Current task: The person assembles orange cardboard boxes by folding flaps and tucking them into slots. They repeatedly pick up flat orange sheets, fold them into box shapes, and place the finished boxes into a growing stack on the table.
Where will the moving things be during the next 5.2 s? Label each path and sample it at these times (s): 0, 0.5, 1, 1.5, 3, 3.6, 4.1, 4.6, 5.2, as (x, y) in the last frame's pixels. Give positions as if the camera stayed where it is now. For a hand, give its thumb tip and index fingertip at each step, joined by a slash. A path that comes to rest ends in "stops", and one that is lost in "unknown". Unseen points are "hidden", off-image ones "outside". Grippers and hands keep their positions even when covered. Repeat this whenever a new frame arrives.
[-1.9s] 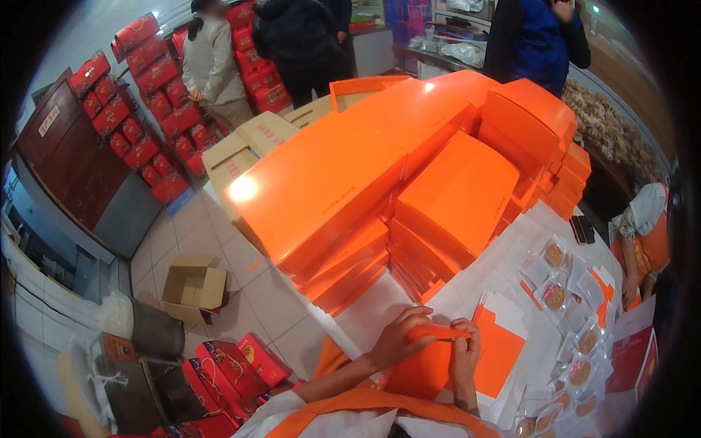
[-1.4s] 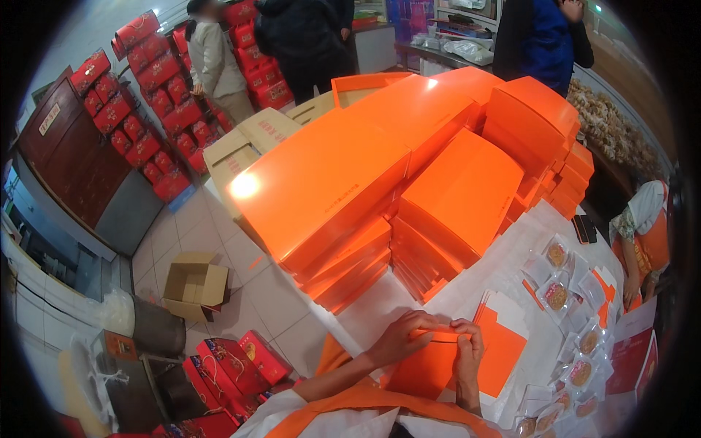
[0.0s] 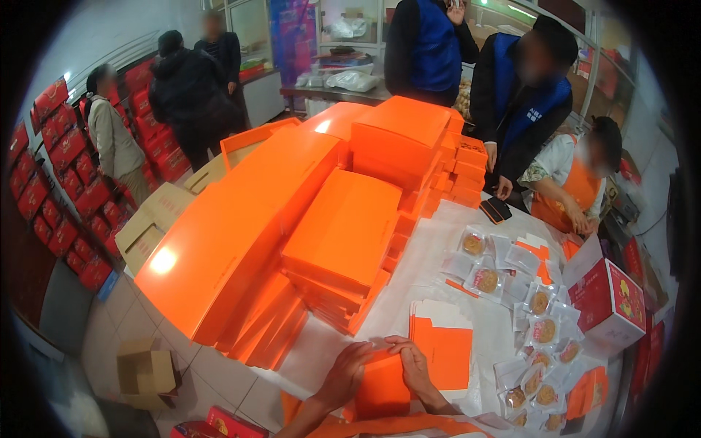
orange cardboard box: (382, 383) (370, 383) (368, 382) (368, 381) (396, 362) (387, 357) (383, 356) (392, 381) (372, 401)
wrapped mooncake: (486, 280) (486, 280) (486, 280) (486, 280) (486, 278) (477, 321) hidden hidden hidden
left hand: (361, 366)/(371, 357) (348, 356)/(351, 345) (357, 363)/(352, 348) (350, 360)/(356, 351) (371, 356)/(368, 345) (357, 358)/(344, 347) (349, 359)/(336, 346) (354, 394)/(347, 377) (346, 361)/(354, 355)
right hand: (402, 349)/(391, 354) (392, 347)/(382, 347) (387, 348)/(379, 348) (389, 344)/(380, 348) (478, 289)/(476, 263) (481, 315)/(481, 307) (437, 354)/(434, 342) (422, 357)/(417, 345) (391, 379)/(378, 369)

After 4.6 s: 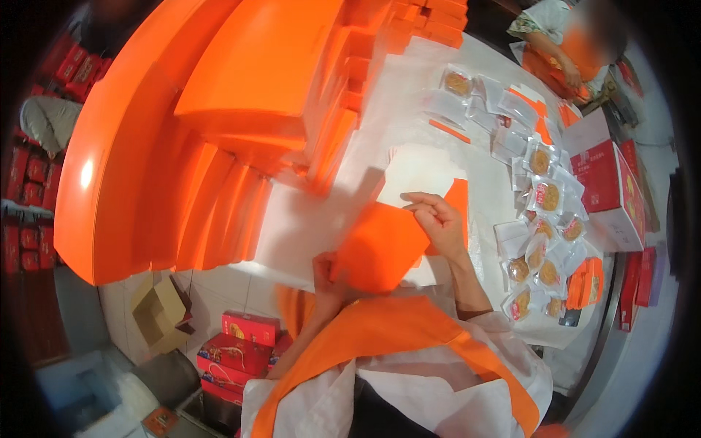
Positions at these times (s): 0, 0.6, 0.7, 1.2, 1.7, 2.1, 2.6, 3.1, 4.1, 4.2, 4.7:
orange cardboard box: (381, 249) (362, 278) (361, 279) (359, 278) (355, 273) (356, 273) (356, 272) (418, 226) (277, 36) stops
left hand: (342, 268)/(330, 249) (321, 231)/(330, 221) (325, 225)/(333, 223) (333, 238)/(339, 248) (334, 250)/(323, 238) (338, 246)/(332, 233) (328, 248)/(332, 243) (337, 253)/(328, 225) (305, 303)/(300, 292) (291, 319)/(287, 313) (282, 325)/(280, 324)
right hand: (412, 218)/(404, 202) (378, 248)/(360, 237) (379, 245)/(365, 238) (383, 232)/(382, 241) (377, 237)/(378, 229) (374, 230)/(372, 224) (380, 235)/(373, 236) (474, 190)/(471, 168) unknown

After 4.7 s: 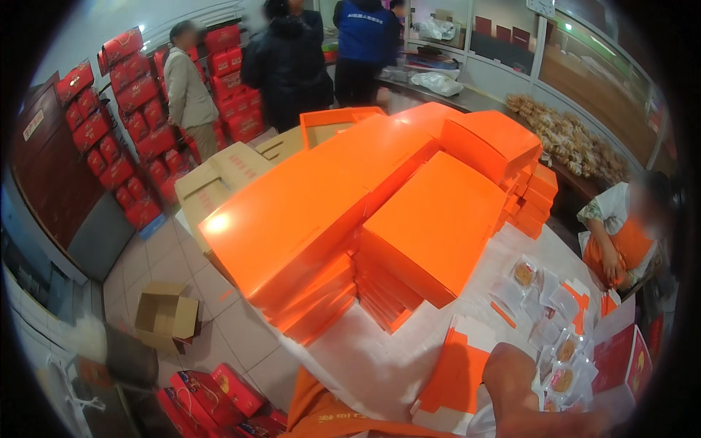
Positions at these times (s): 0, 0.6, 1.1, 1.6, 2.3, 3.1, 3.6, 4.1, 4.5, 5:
orange cardboard box: (455, 376) (455, 376) (455, 376) (455, 376) (478, 375) (503, 371) (468, 395) (463, 389) (474, 389) (461, 422)
left hand: (283, 406)/(281, 404) (384, 374)/(377, 374) (391, 372)/(387, 372) (390, 371)/(386, 372) (426, 380)/(428, 361) (449, 364)/(449, 366) (419, 376)/(425, 381) (423, 387)/(425, 389) (415, 376)/(414, 368) (407, 391)/(417, 371)

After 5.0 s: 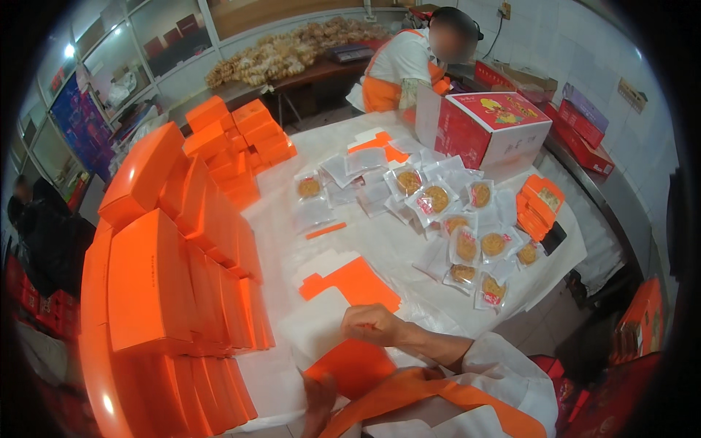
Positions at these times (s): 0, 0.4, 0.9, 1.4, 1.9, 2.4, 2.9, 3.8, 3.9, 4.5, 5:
orange cardboard box: (350, 366) (355, 363) (343, 354) (357, 357) (343, 358) (346, 355) (349, 355) (354, 362) (344, 352) (332, 335) (329, 331)
wrapped mooncake: (434, 199) (434, 199) (434, 199) (434, 199) (434, 199) (434, 199) (434, 199) (434, 199) (434, 199) (445, 193) (380, 288)
left hand: (326, 367)/(312, 349) (312, 361)/(319, 351) (294, 344)/(303, 341) (318, 344)/(313, 338) (322, 341)/(320, 334) (326, 344)/(325, 335) (330, 345)/(328, 335) (343, 361)/(324, 344) (326, 351)/(307, 330) (295, 345)/(292, 337) (300, 347)/(295, 337)
right hand: (345, 334)/(350, 334) (342, 330)/(347, 333) (340, 321)/(341, 315) (344, 323)/(342, 312) (350, 319)/(344, 318) (354, 316)/(348, 319) (357, 316)/(351, 319) (357, 338)/(344, 331) (374, 286)/(370, 266) (432, 199)/(433, 186) (384, 273)/(372, 276)

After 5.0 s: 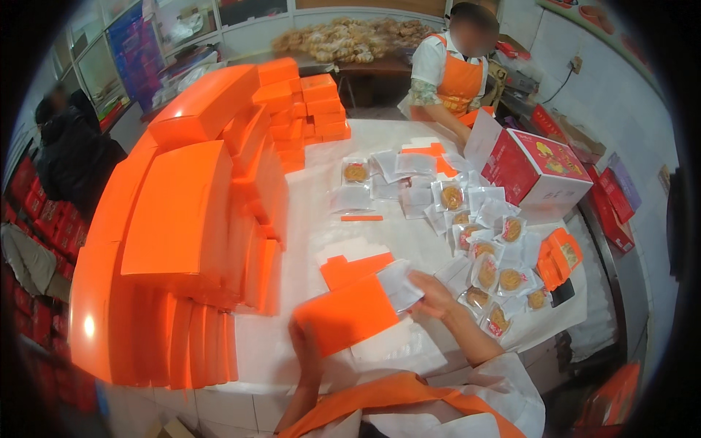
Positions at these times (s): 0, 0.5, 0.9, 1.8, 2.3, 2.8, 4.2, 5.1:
orange cardboard box: (347, 313) (335, 308) (350, 318) (359, 358) (358, 359) (355, 353) (365, 344) (163, 194)
left hand: (308, 322)/(304, 311) (292, 325)/(303, 313) (315, 336)/(325, 321) (332, 321)/(337, 319) (338, 337)/(341, 332) (341, 336)/(334, 328) (334, 338)/(329, 322) (227, 271)/(164, 256)
right hand: (410, 273)/(396, 273) (399, 305)/(399, 281) (377, 318)/(373, 291) (370, 333)/(364, 328) (385, 324)/(380, 327) (369, 326)/(370, 317) (395, 311)/(384, 304) (293, 149)/(277, 150)

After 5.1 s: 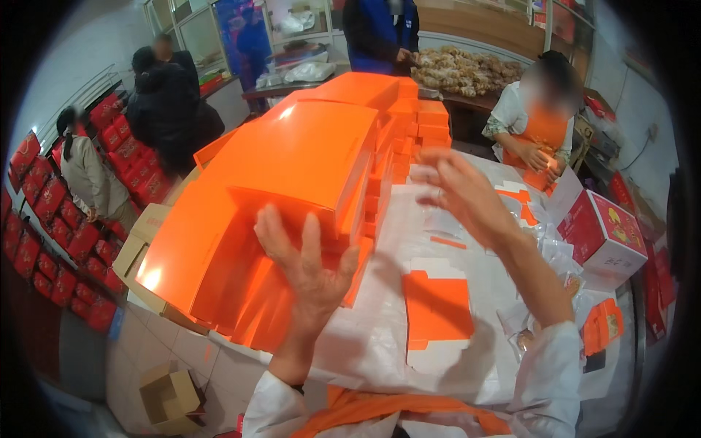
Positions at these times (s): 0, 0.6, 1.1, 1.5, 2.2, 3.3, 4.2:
flat orange box sheet: (438, 309) (438, 309) (438, 309) (438, 309) (432, 289) (429, 292) (426, 312)
left hand: (355, 246)/(310, 212) (411, 316)/(396, 296) (414, 317)/(402, 301) (416, 307)/(415, 302) (402, 298)/(412, 296) (403, 303)/(413, 301) (412, 316)/(415, 320)
right hand: (442, 161)/(422, 157) (444, 336)/(456, 315) (423, 343)/(435, 321) (434, 340)/(437, 324) (480, 344)/(458, 323) (458, 331)/(441, 330) (416, 343)/(415, 332)

